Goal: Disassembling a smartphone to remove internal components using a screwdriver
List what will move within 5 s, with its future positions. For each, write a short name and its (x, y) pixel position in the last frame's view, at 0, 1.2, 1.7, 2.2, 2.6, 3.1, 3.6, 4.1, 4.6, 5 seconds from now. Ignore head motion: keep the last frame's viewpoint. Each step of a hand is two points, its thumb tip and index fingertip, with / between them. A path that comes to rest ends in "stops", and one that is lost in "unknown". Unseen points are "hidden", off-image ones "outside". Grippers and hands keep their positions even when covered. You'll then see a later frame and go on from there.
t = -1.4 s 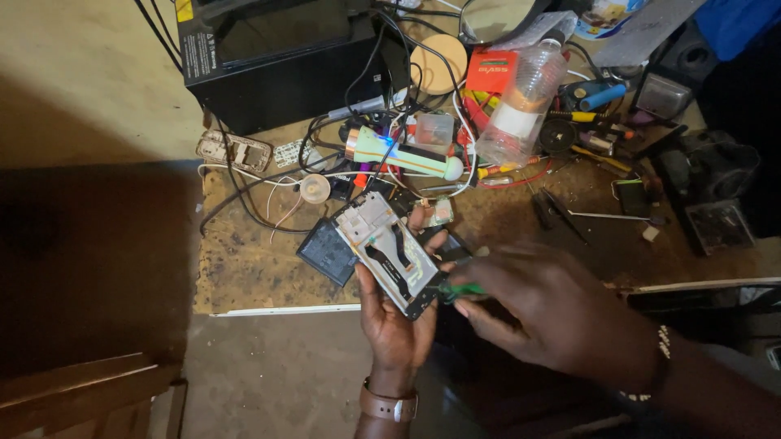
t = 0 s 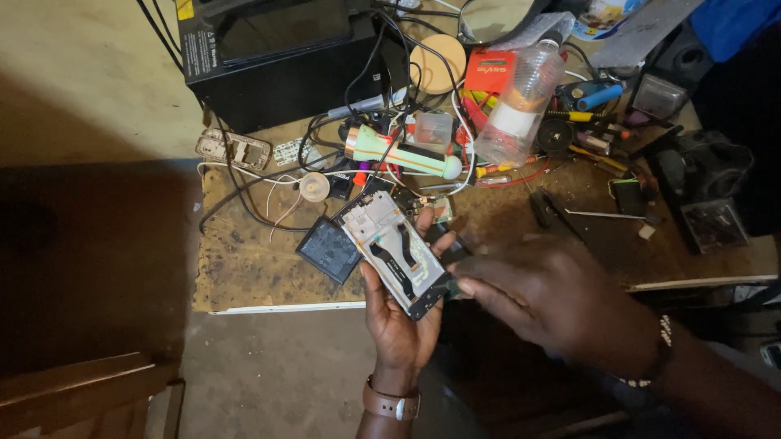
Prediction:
green-handled screwdriver: (465, 287) (467, 283) (468, 283) (483, 277) (490, 254) (476, 256) (476, 258) (486, 275) (466, 282) (465, 285)
left hand: (363, 268)/(402, 215) (365, 266)/(404, 213) (365, 268)/(400, 213) (357, 266)/(398, 212) (399, 266)/(421, 222) (383, 259)/(423, 226) (385, 260)/(434, 231) (357, 264)/(418, 222) (352, 266)/(405, 223) (357, 265)/(410, 223)
right hand: (461, 295)/(463, 288) (477, 292)/(446, 277) (457, 303)/(455, 275) (474, 284)/(461, 264) (487, 259)/(462, 236) (482, 263)/(464, 239) (482, 267)/(468, 248) (478, 286)/(465, 264) (460, 299)/(449, 275) (462, 305)/(445, 287)

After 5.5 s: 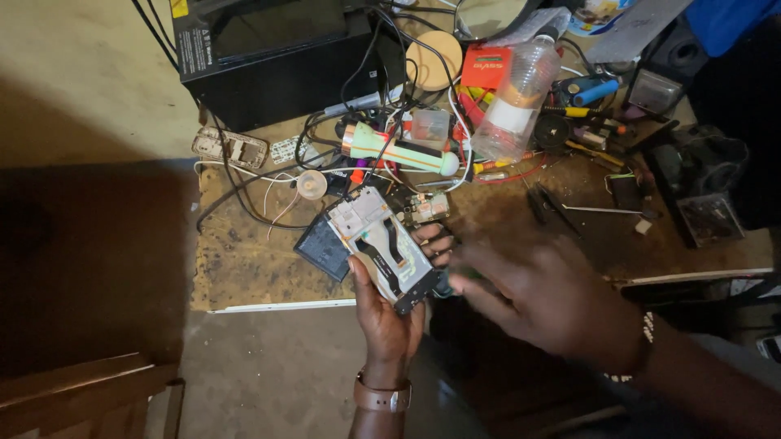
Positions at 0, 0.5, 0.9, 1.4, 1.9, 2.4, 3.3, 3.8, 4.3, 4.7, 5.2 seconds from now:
opened smartphone with black ribbon cables: (382, 249) (383, 249) (384, 249) (384, 248) (385, 248) (382, 249) (389, 244) (385, 245) (372, 247) (404, 250) (402, 247)
green-handled screwdriver: (461, 274) (469, 267) (471, 270) (473, 266) (467, 269) (474, 269) (467, 267) (464, 269) (487, 249) (472, 256) (441, 305)
left hand: (353, 262)/(415, 224) (354, 260)/(420, 223) (356, 262)/(422, 227) (356, 262)/(410, 221) (353, 262)/(416, 224) (354, 262)/(414, 222) (425, 270)/(410, 218) (396, 264)/(427, 228) (350, 258)/(388, 217) (371, 254)/(437, 230) (347, 258)/(437, 228)
right hand: (457, 286)/(455, 268) (479, 278)/(453, 260) (483, 285)/(470, 272) (457, 286)/(461, 260) (473, 282)/(456, 270) (461, 285)/(455, 258) (471, 276)/(456, 258) (469, 275)/(457, 261) (491, 257)/(474, 236) (480, 269)/(462, 239) (444, 312)/(435, 301)

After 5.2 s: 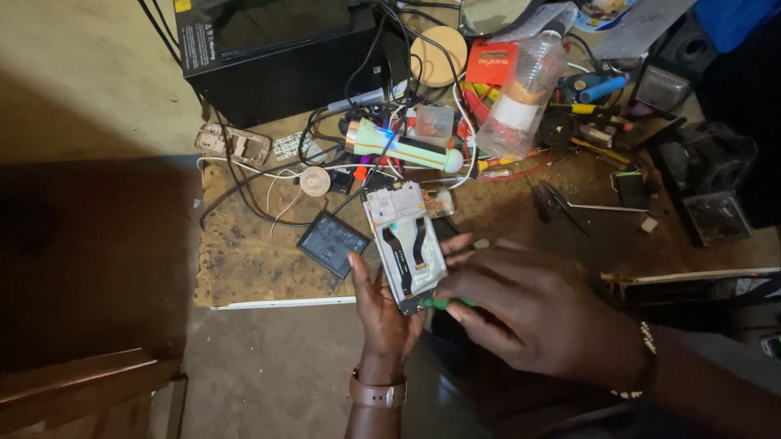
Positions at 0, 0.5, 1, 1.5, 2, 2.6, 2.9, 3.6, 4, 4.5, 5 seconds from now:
green-handled screwdriver: (445, 304) (434, 305) (438, 306) (442, 307) (428, 303) (444, 303) (443, 304) (437, 308) (493, 265) (476, 254) (453, 301)
left hand: (350, 256)/(441, 226) (347, 260)/(448, 232) (346, 266)/(436, 243) (347, 264)/(420, 232) (347, 263)/(436, 235) (347, 261)/(437, 235) (349, 261)/(443, 241) (349, 258)/(430, 224) (347, 257)/(410, 217) (386, 253)/(442, 229) (350, 255)/(439, 230)
right hand: (448, 311)/(440, 300) (445, 315)/(430, 296) (430, 320)/(413, 308) (454, 316)/(422, 306) (438, 311)/(434, 297) (441, 319)/(435, 299) (437, 323)/(434, 301) (438, 320)/(427, 302) (486, 269)/(477, 258) (480, 267)/(475, 250) (447, 310)/(442, 303)

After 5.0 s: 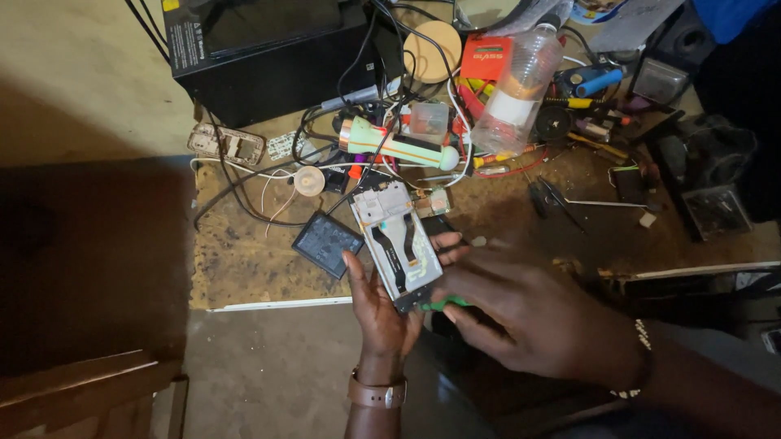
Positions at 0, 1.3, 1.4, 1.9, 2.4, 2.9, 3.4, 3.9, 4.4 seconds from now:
green-handled screwdriver: (448, 302) (433, 303) (432, 305) (432, 310) (430, 310) (427, 315) (428, 313) (430, 311) (435, 313)
left hand: (345, 256)/(435, 229) (342, 257)/(429, 227) (339, 258)/(426, 227) (340, 258)/(426, 227) (339, 258)/(430, 230) (341, 258)/(425, 231) (349, 256)/(418, 234) (346, 260)/(426, 238) (344, 256)/(426, 235)
right hand: (441, 311)/(437, 304) (434, 317)/(433, 309) (436, 315)/(433, 307) (436, 317)/(436, 312) (436, 319)/(436, 313) (437, 333)/(438, 322) (426, 354)/(425, 319) (438, 317)/(429, 307) (431, 334)/(430, 309)

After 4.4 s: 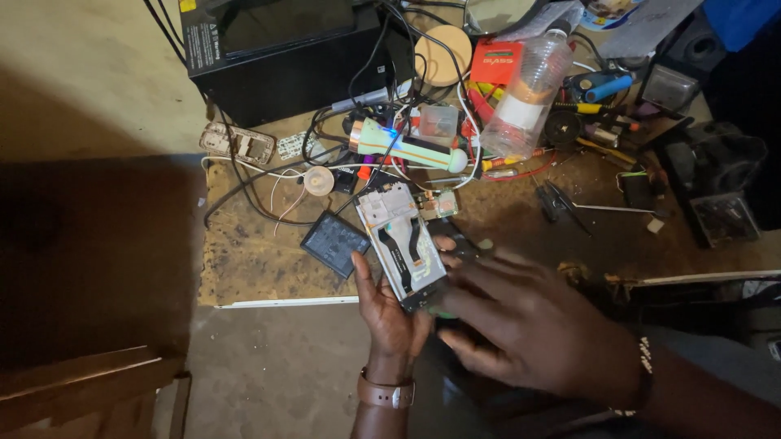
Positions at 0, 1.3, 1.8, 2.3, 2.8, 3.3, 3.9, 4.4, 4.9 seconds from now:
green-handled screwdriver: (444, 313) hidden (440, 309) (468, 293) (476, 277) (463, 286) (440, 305) stops
left hand: (353, 255)/(435, 236) (356, 255)/(429, 227) (357, 256)/(440, 240) (354, 257)/(428, 232) (360, 255)/(430, 225) (348, 251)/(424, 219) (348, 255)/(436, 226) (348, 255)/(437, 228) (348, 254)/(428, 221)
right hand: (441, 334)/(439, 309) (462, 329)/(432, 316) (444, 326)/(445, 313) (467, 302)/(457, 285) (480, 273)/(474, 260) (470, 293)/(461, 283) (455, 318)/(455, 310) (456, 318)/(457, 313) (459, 323)/(454, 314)

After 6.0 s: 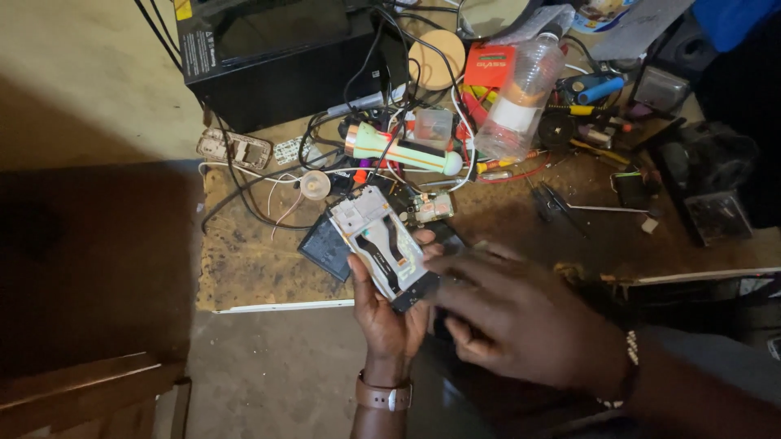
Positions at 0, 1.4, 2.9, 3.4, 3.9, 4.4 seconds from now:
left hand: (351, 259)/(408, 228) (360, 258)/(421, 230) (360, 257)/(427, 228) (359, 259)/(423, 226) (360, 258)/(426, 229) (358, 258)/(417, 225)
right hand: (450, 320)/(425, 291) (453, 320)/(440, 292) (455, 325)/(438, 297) (452, 318)/(450, 302) (460, 313)/(433, 297) (453, 313)/(433, 294)

